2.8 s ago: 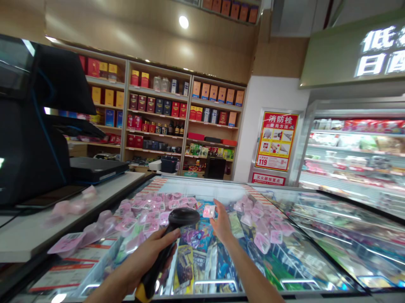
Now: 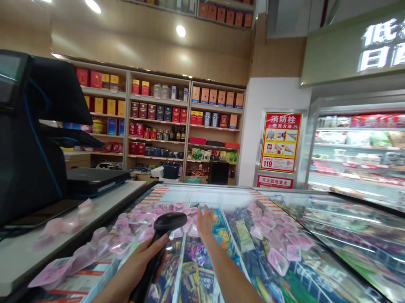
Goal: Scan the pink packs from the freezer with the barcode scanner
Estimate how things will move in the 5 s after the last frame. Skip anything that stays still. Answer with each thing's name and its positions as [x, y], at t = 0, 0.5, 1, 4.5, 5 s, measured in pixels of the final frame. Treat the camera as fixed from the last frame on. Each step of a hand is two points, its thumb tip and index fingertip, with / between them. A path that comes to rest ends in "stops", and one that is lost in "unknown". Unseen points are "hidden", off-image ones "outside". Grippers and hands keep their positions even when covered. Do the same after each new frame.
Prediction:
black and yellow barcode scanner: [157, 248] [144, 248] [180, 260] [171, 261] [163, 257]
left hand: [170, 234]/[167, 254] [157, 235]/[154, 256] [193, 244]/[189, 267] [184, 241]/[179, 259] [177, 238]/[172, 259]
right hand: [204, 211]/[206, 205] [181, 207]/[183, 203] [254, 229]/[255, 219] [210, 220]/[207, 219] [203, 217]/[200, 218]

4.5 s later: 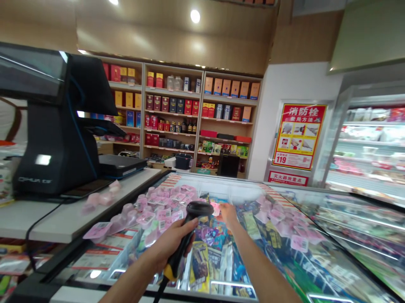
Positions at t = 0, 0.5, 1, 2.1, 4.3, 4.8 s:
black and yellow barcode scanner: [187, 232] [180, 228] [193, 230] [187, 232] [197, 235] [197, 228]
small pink pack: hidden hidden hidden hidden [235, 212] [223, 209]
left hand: [198, 218]/[194, 232] [192, 215]/[188, 231] [206, 216]/[201, 231] [199, 218]/[194, 233] [209, 221]/[204, 235] [209, 215]/[206, 229]
right hand: [219, 207]/[216, 206] [213, 204]/[210, 204] [215, 204]/[212, 205] [229, 202]/[226, 203] [237, 211]/[233, 210] unknown

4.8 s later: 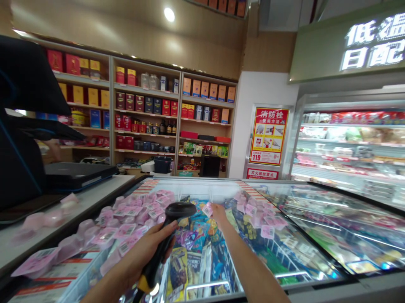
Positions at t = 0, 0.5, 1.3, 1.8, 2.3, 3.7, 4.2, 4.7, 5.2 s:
black and yellow barcode scanner: [165, 237] [155, 238] [179, 237] [176, 241] [171, 234] [187, 237] [176, 233] [183, 235] [211, 240]
small pink pack: [201, 211] [189, 210] hidden hidden hidden hidden hidden hidden hidden
small pink pack: hidden hidden [239, 197] [221, 202] [211, 207] hidden hidden hidden hidden
left hand: [178, 221]/[176, 236] [169, 220]/[166, 239] [192, 222]/[187, 240] [189, 225]/[184, 241] [184, 219]/[182, 238] [198, 222]/[194, 237] [188, 218]/[186, 233] [195, 220]/[191, 238] [223, 225]/[219, 237]

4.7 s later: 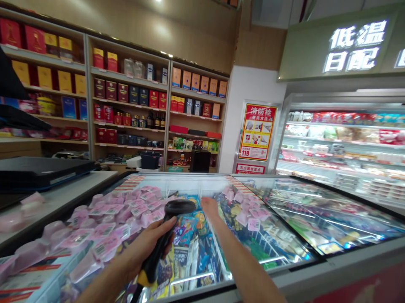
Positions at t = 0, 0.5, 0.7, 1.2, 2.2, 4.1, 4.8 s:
black and yellow barcode scanner: [165, 233] [195, 237] [190, 234] [171, 236] [171, 240] [157, 233] [172, 235]
small pink pack: [242, 218] [246, 218] [242, 215] [210, 204] hidden hidden hidden
left hand: [178, 217]/[174, 235] [207, 221]/[204, 233] [203, 220]/[199, 233] [186, 219]/[179, 235] [186, 223]/[181, 240] [171, 217]/[169, 234] [184, 219]/[181, 235]

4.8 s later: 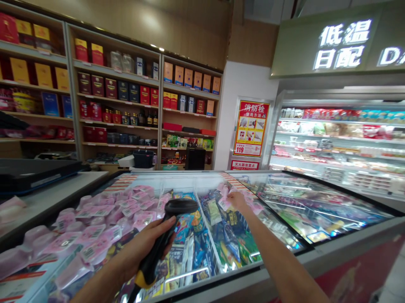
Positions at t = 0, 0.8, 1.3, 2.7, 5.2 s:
black and yellow barcode scanner: [164, 234] [148, 236] [155, 239] [153, 237] hidden
small pink pack: [225, 202] [188, 202] [164, 199] [164, 199] hidden
left hand: [176, 217]/[174, 233] [163, 220]/[160, 235] [168, 223]/[164, 242] [167, 222]/[164, 237] unknown
right hand: [228, 199]/[227, 199] [193, 201]/[191, 201] unknown

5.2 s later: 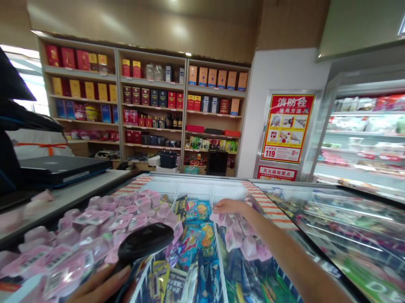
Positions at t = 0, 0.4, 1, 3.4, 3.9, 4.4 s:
small pink pack: [219, 217] [202, 264] [188, 269] hidden hidden hidden
small pink pack: [234, 237] [227, 261] [206, 297] hidden hidden hidden
small pink pack: hidden hidden [194, 252] [198, 234] [167, 226] [169, 233]
right hand: [216, 213]/[213, 212] [201, 236]/[201, 222] [146, 212]/[158, 204] [211, 220]/[209, 214] [194, 212]/[194, 213] [191, 220]/[191, 215]

